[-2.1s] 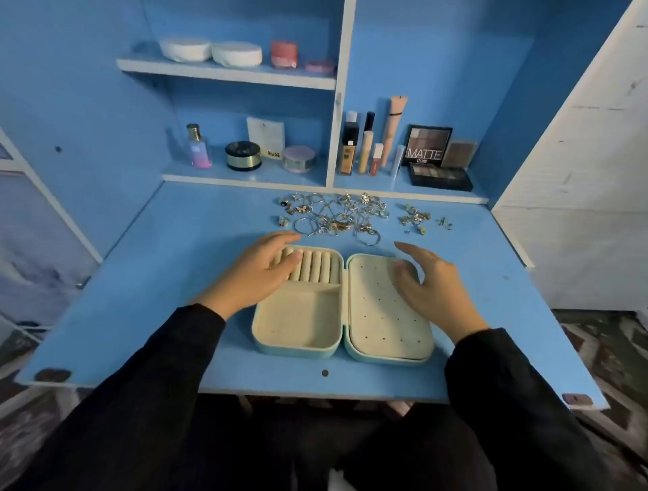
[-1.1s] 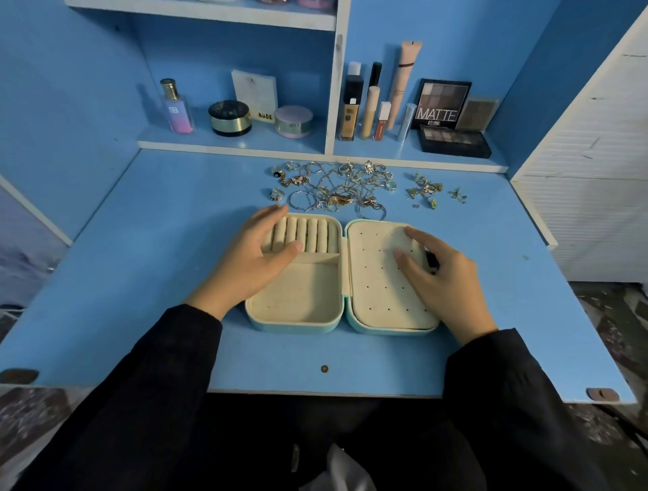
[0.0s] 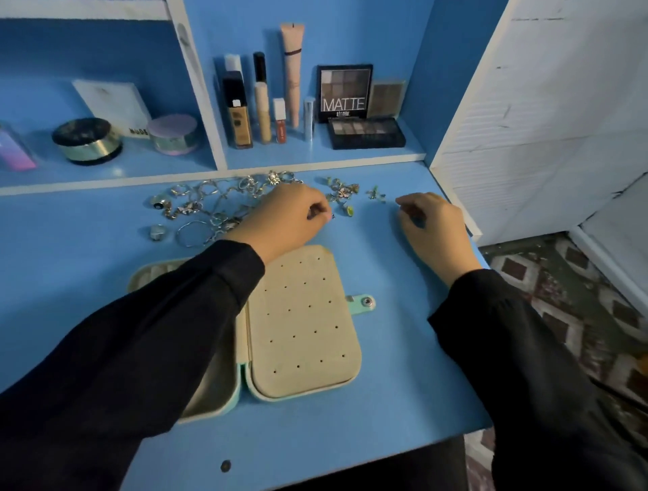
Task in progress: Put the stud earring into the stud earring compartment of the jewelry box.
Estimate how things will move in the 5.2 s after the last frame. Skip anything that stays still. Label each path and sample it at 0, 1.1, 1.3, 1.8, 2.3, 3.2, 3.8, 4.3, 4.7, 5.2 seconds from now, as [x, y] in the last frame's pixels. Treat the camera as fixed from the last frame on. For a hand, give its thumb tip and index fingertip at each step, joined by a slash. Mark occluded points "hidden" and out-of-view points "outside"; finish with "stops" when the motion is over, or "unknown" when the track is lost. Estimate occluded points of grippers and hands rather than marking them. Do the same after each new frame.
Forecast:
small silver stud earring: [333, 216] [336, 217] [334, 216] [329, 213] [324, 209] [311, 250] hidden hidden hidden hidden
left hand: [326, 212]/[326, 216] [329, 213]/[338, 212] [328, 214]/[336, 212] [323, 212]/[325, 212] [322, 217]/[326, 208] [305, 250]/[311, 249] [306, 238]/[311, 231] [286, 228]/[289, 201] [250, 222]/[255, 195] [239, 223]/[240, 199]
right hand: [406, 215]/[400, 204] [392, 200]/[386, 199] [395, 193]/[391, 195] [401, 190]/[394, 185] [358, 218]/[361, 220] [332, 233]/[333, 233] [329, 225]/[327, 220] [309, 210]/[310, 204] [281, 212]/[280, 206] [259, 228]/[255, 219]

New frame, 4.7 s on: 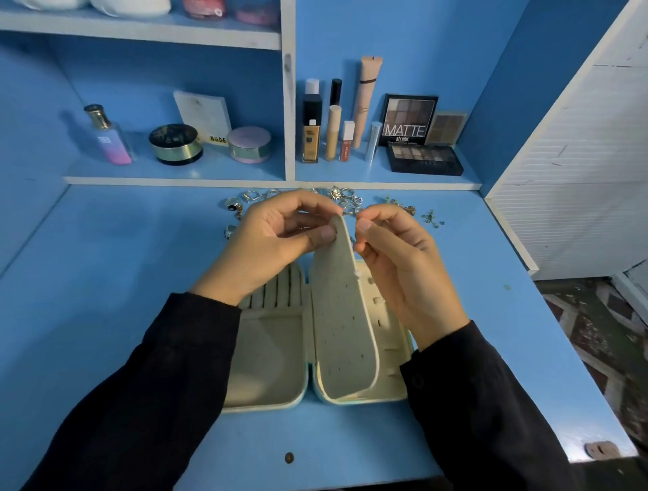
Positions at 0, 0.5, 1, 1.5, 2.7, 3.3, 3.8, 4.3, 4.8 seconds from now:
left hand: [335, 233]/[342, 209] [323, 233]/[326, 211] [325, 234]/[323, 212] [324, 235]/[322, 212] [325, 231]/[329, 208] [356, 237]/[360, 213] [383, 263]/[386, 253] [385, 247]/[395, 238] [411, 227]/[412, 223]
right hand: [360, 227]/[360, 221] [339, 239]/[337, 231] [335, 237]/[337, 232] [335, 239]/[338, 231] [332, 237]/[330, 230] [370, 240]/[365, 228] [397, 278]/[393, 262] [426, 260]/[416, 252] [446, 229]/[441, 227]

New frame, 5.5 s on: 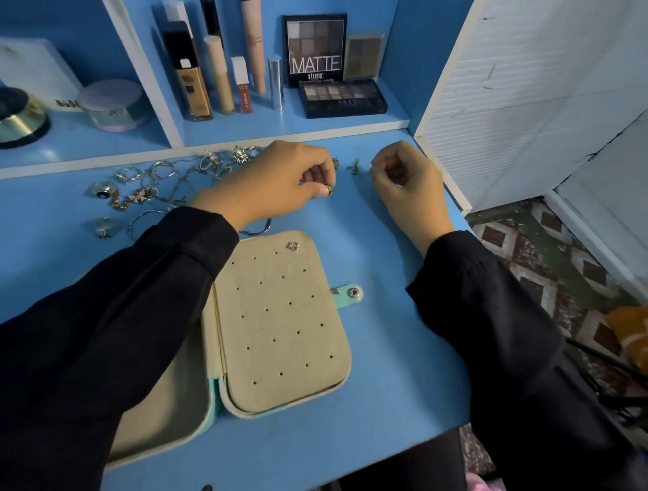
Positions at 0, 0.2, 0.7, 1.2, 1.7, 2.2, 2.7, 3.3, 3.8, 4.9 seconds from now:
teal jewelry box with perforated earring flap: [213, 337] [213, 337] [213, 337] [218, 335] [210, 342] [207, 348] [198, 355] stops
green gem stud earring: [330, 190] [325, 190] [296, 221] [285, 270] [288, 269] [284, 258] [243, 249] [194, 256] [188, 259] [189, 260]
left hand: [323, 189]/[329, 185] [318, 186]/[323, 182] [291, 220]/[301, 216] [279, 268]/[290, 264] [281, 262]/[295, 260] [278, 251]/[284, 232] [239, 249]/[246, 188] [188, 257]/[175, 189] [182, 259]/[169, 190] [180, 257]/[167, 190]
right hand: [379, 170]/[376, 170] [367, 183]/[361, 179] [330, 236]/[327, 237] [330, 252]/[321, 251] [324, 242]/[316, 241] [314, 230]/[304, 228] [271, 223]/[265, 221] [217, 256]/[212, 251] [215, 258]/[209, 251] [208, 252]/[202, 250]

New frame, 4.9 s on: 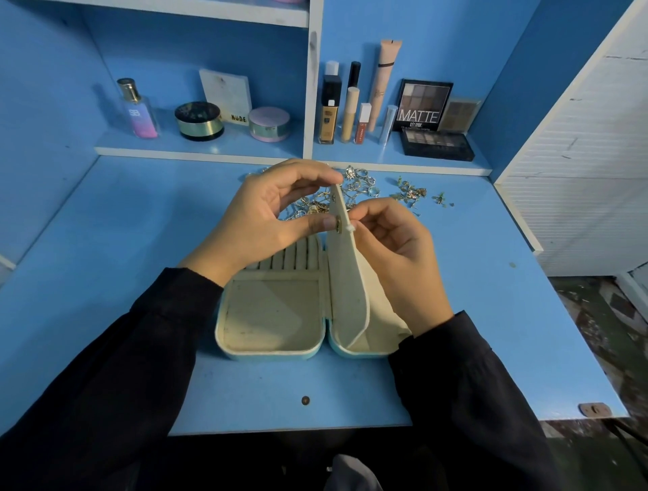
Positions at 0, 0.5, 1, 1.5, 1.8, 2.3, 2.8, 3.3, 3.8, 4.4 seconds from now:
green gem stud earring: [338, 225] [339, 223] [383, 232] [397, 264] stops
left hand: [336, 220]/[339, 176] [337, 219]/[341, 176] [383, 230]/[387, 186] [403, 259]/[406, 232] [403, 259]/[404, 237] [400, 206]/[403, 198] [398, 201]/[401, 194] [397, 201]/[404, 201] stops
right hand: [349, 223]/[348, 220] [348, 222]/[345, 217] [398, 224]/[393, 210] [411, 264]/[409, 250] [409, 266]/[406, 253] [456, 226]/[450, 224] [461, 206]/[455, 205] [453, 206]/[448, 206] [454, 201]/[449, 204] [458, 207]/[452, 204]

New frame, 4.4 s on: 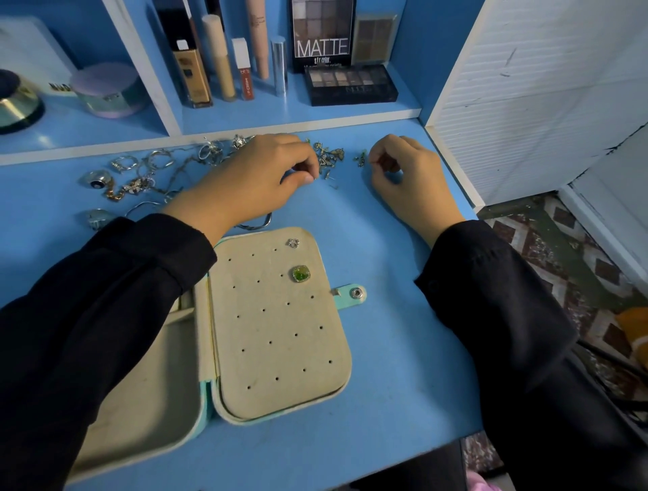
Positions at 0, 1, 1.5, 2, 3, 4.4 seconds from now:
teal jewelry box with perforated earring flap: [206, 337] [206, 337] [206, 337] [208, 338] [192, 356] [187, 357]
left hand: [308, 174]/[312, 174] [301, 193]/[301, 191] [291, 277]/[296, 276] [289, 296]/[301, 301] [243, 267]/[239, 226] [177, 269]/[163, 223]
right hand: [382, 169]/[375, 165] [363, 194]/[360, 192] [343, 271]/[336, 279] [339, 273]/[330, 280] [281, 249]/[277, 250] [192, 318]/[196, 295]

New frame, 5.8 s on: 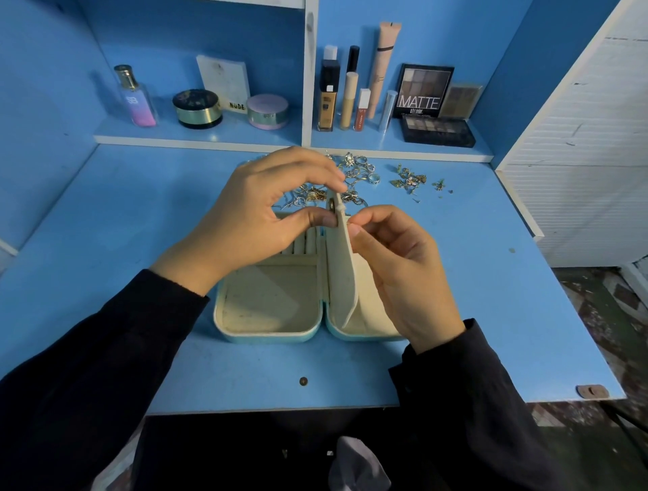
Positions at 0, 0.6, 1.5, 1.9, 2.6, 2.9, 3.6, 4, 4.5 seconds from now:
heart-shaped stud earring: hidden hidden hidden [403, 250] [399, 265] stops
left hand: [338, 211]/[338, 181] [340, 210]/[339, 181] [368, 213]/[364, 160] [402, 247]/[410, 199] [398, 259]/[403, 224] [411, 228]/[407, 215] [424, 197]/[420, 196] [411, 195]/[413, 198] [408, 191]/[412, 194]
right hand: [349, 229]/[351, 226] [349, 229]/[349, 224] [376, 203]/[365, 189] [414, 250]/[411, 231] [412, 267]/[407, 249] [430, 246]/[423, 239] [447, 195]/[441, 195] [452, 195]/[448, 196] [443, 205]/[439, 204]

